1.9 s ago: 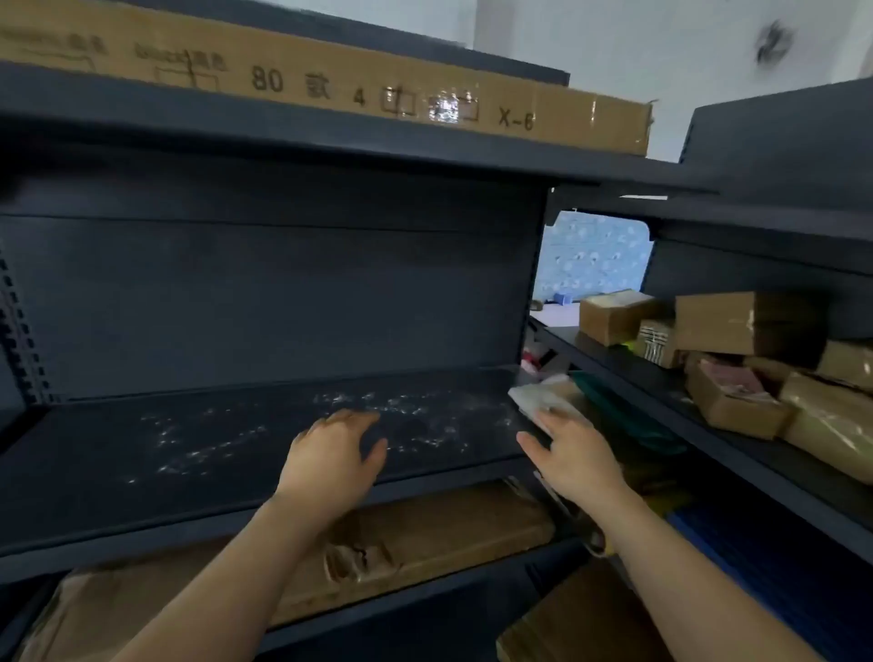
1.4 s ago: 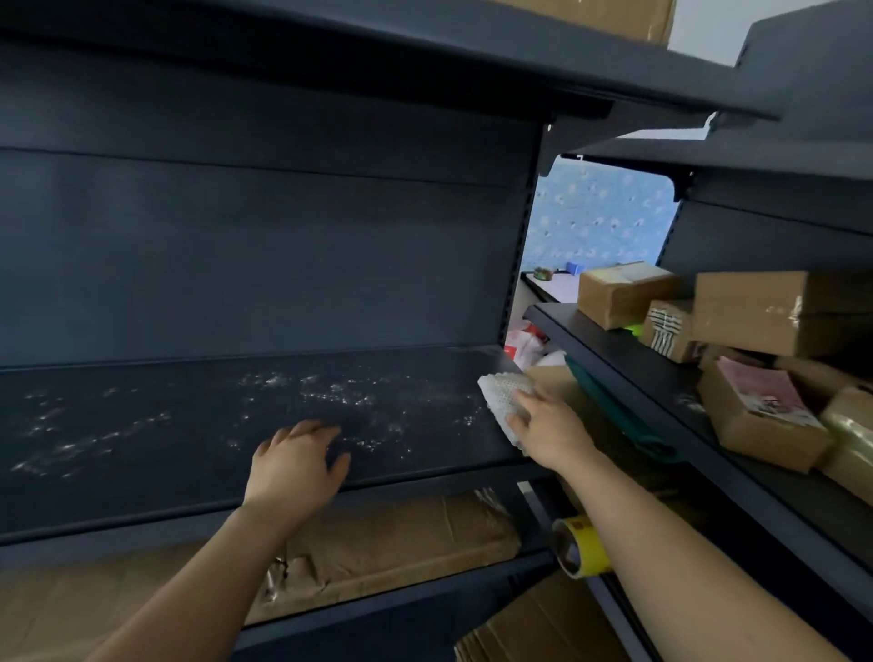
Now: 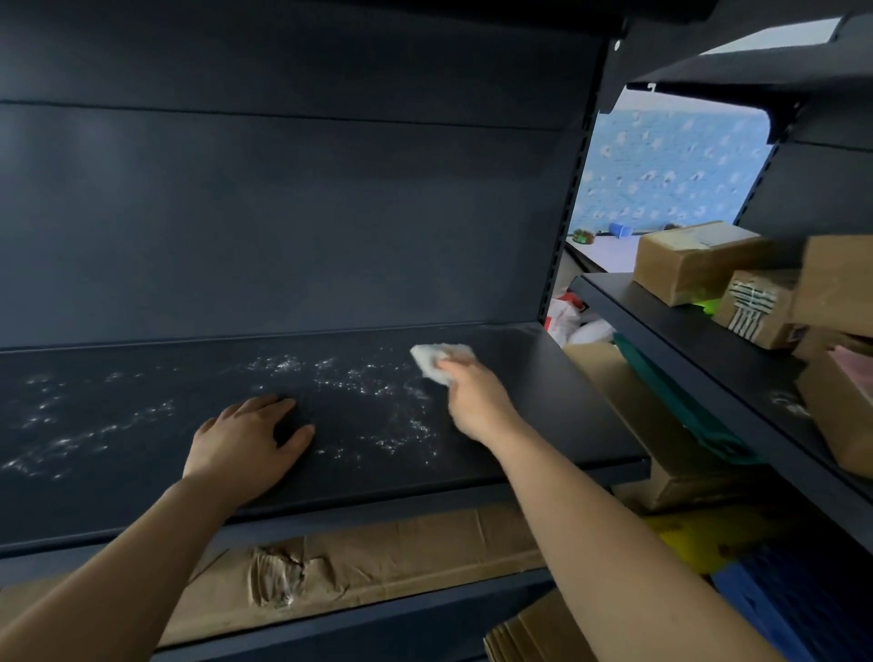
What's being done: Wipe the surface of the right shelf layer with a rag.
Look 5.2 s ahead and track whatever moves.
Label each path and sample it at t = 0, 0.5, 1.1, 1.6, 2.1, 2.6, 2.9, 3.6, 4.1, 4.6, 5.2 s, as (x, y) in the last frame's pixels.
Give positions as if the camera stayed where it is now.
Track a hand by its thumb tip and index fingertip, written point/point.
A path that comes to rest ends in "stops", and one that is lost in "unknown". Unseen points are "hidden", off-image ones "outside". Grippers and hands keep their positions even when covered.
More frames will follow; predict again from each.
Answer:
white rag: (441, 360) (540, 331) (393, 317) (417, 363) (537, 385) (251, 410) (443, 392) (391, 335) (210, 359) (345, 329) (395, 336)
left hand: (314, 422)/(294, 392) (317, 406)/(297, 378) (318, 406)/(296, 379) (310, 413)/(290, 384) (179, 456)/(164, 422) (125, 474)/(135, 424) (59, 463)/(66, 418) (49, 438)/(46, 400) (54, 438)/(45, 410) (56, 430)/(53, 399) (92, 447)/(93, 407)
right hand: (461, 385)/(437, 363) (554, 354)/(543, 325) (425, 340)/(399, 308) (423, 396)/(403, 367) (528, 427)/(521, 391) (270, 456)/(261, 405) (430, 431)/(429, 404) (394, 376)/(386, 352) (233, 388)/(206, 364) (333, 363)/(338, 345) (398, 370)/(394, 345)

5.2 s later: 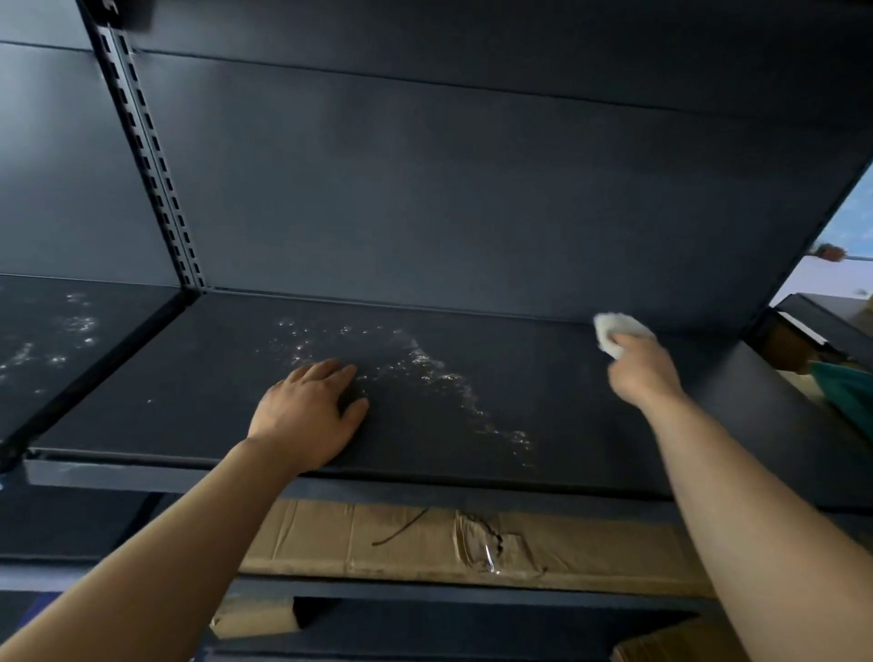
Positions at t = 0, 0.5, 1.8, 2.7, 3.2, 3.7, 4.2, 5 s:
white rag: (621, 333) (513, 373) (713, 360) (644, 346) (700, 395) (387, 389) (533, 364) (456, 320)
left hand: (368, 393)/(355, 356) (403, 416)/(391, 380) (556, 390)/(534, 364) (558, 390)/(535, 362) (445, 422)/(426, 383) (305, 429)/(297, 388) (272, 412)/(269, 378) (228, 381)/(226, 354)
right hand: (625, 369)/(610, 341) (550, 413)/(528, 370) (687, 391)/(683, 374) (634, 377)/(623, 350) (682, 433)/(679, 388) (405, 434)/(385, 384) (523, 393)/(514, 370) (444, 347)/(443, 329)

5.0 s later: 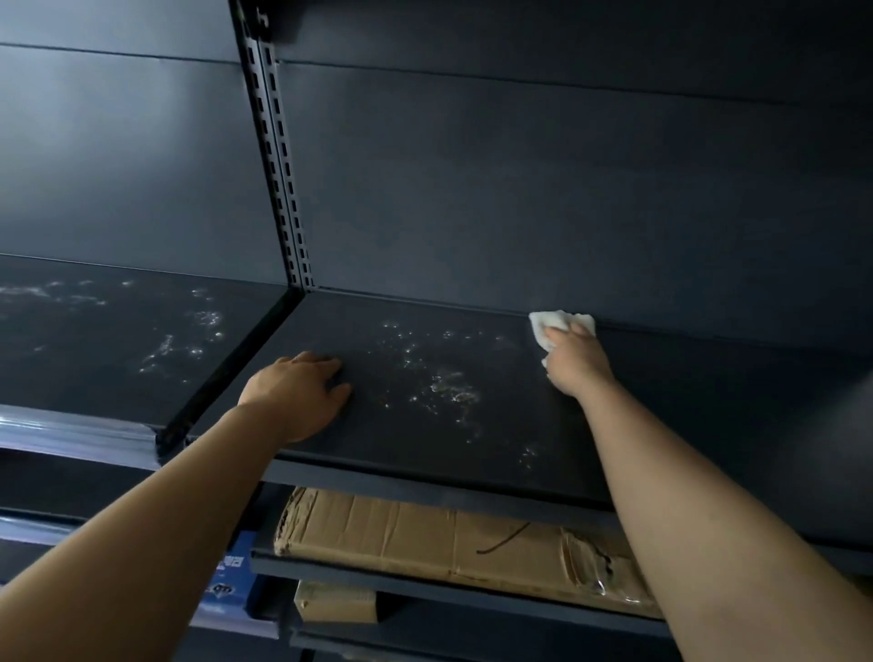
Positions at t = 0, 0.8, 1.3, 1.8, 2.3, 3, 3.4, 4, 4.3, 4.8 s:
white rag: (559, 329) (413, 312) (386, 343) (376, 374) (531, 409) (367, 358) (208, 408) (208, 388) (307, 408) (213, 431)
left hand: (351, 381)/(342, 353) (281, 378)/(285, 346) (247, 397)/(254, 365) (235, 408)/(247, 375) (230, 414)/(242, 399) (158, 387)/(172, 386) (137, 388)/(156, 397) (129, 387)/(147, 383) (123, 390)/(129, 403) (107, 404)/(121, 412)
right hand: (547, 356)/(544, 337) (419, 341)/(413, 305) (414, 349)/(393, 318) (380, 413)/(376, 368) (528, 448)/(531, 404) (378, 393)/(370, 349) (259, 407)/(218, 388) (235, 409)/(213, 383) (319, 443)/(311, 397) (213, 471)/(216, 436)

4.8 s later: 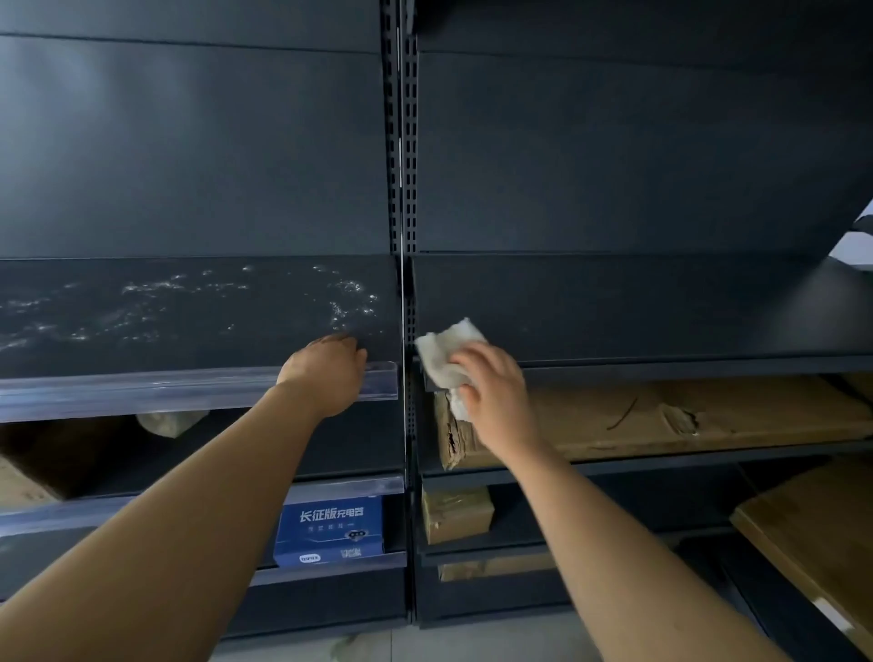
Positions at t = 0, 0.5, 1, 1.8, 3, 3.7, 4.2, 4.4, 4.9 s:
white rag: (449, 355) (457, 335) (505, 271) (565, 293) (788, 327) (700, 287) (727, 324) (771, 324) outside
left hand: (350, 352)/(349, 361) (371, 323)/(364, 338) (375, 323)/(370, 315) (384, 319)/(375, 318) (585, 351)/(552, 332) (626, 342)/(593, 325) (674, 343)/(641, 323) (717, 350)/(683, 327) (806, 350)/(760, 326)
right hand: (461, 383)/(450, 359) (454, 336)/(442, 317) (501, 293)/(496, 271) (549, 321)/(546, 296) (801, 351)/(759, 316) (705, 303)/(678, 294) (728, 362)/(698, 336) (770, 362)/(751, 338) outside

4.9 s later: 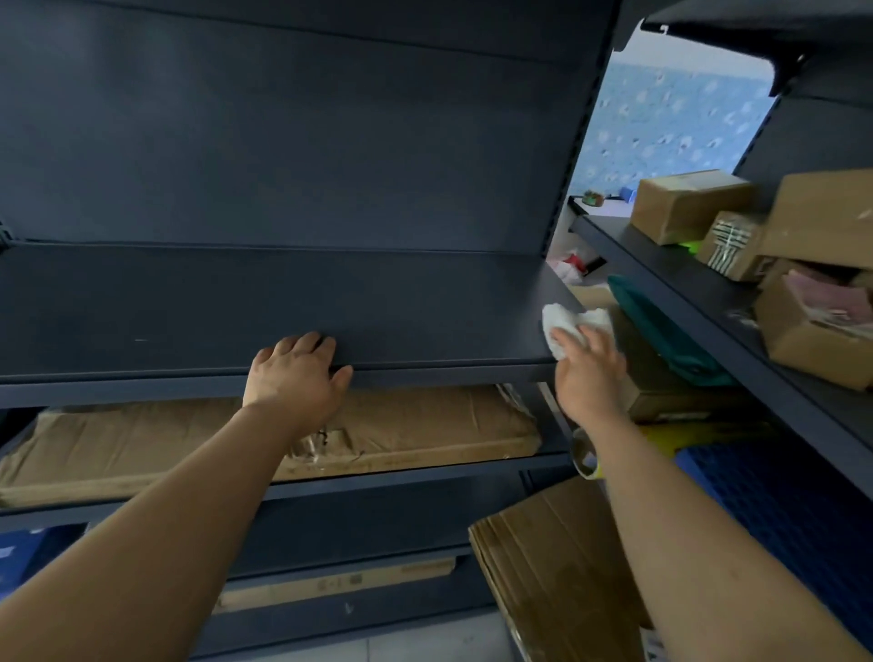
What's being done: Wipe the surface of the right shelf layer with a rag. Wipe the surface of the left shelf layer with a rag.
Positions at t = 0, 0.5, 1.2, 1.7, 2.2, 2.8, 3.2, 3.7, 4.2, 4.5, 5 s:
white rag: (576, 328) (538, 319) (302, 329) (46, 334) outside outside outside outside outside outside outside
left hand: (350, 362)/(332, 333) (323, 363)/(304, 332) (66, 387)/(52, 348) outside outside outside outside outside outside outside outside
right hand: (562, 367)/(554, 336) (539, 341)/(532, 313) (264, 359)/(281, 336) (9, 353)/(33, 343) outside outside outside outside outside outside outside

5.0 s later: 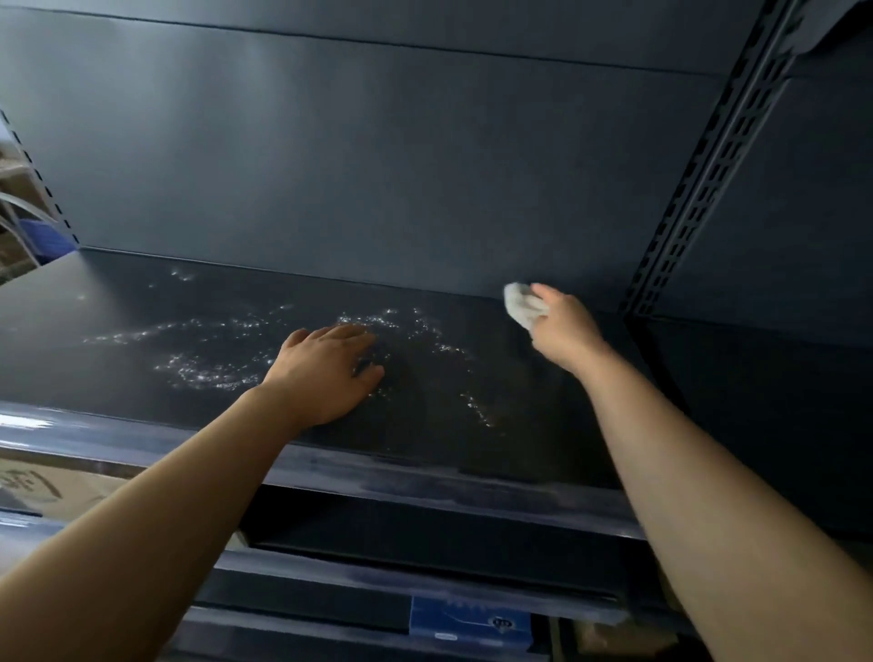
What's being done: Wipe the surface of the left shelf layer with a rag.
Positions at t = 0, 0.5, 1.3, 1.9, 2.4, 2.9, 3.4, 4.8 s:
white rag: (525, 304) (408, 336) (466, 366) (562, 388) (574, 423) (552, 374) (598, 344) (414, 336)
left hand: (384, 361)/(378, 327) (350, 390)/(354, 348) (316, 410)/(327, 374) (333, 414)/(335, 395) (376, 407)/(377, 379) (377, 387)/(375, 357) (372, 363)/(364, 331) (157, 366)/(183, 323)
right hand: (536, 321)/(527, 293) (420, 371)/(401, 347) (481, 411)/(470, 381) (575, 390)/(560, 368) (534, 430)/(531, 403) (507, 382)/(525, 340) (568, 345)/(578, 334) (422, 355)/(444, 317)

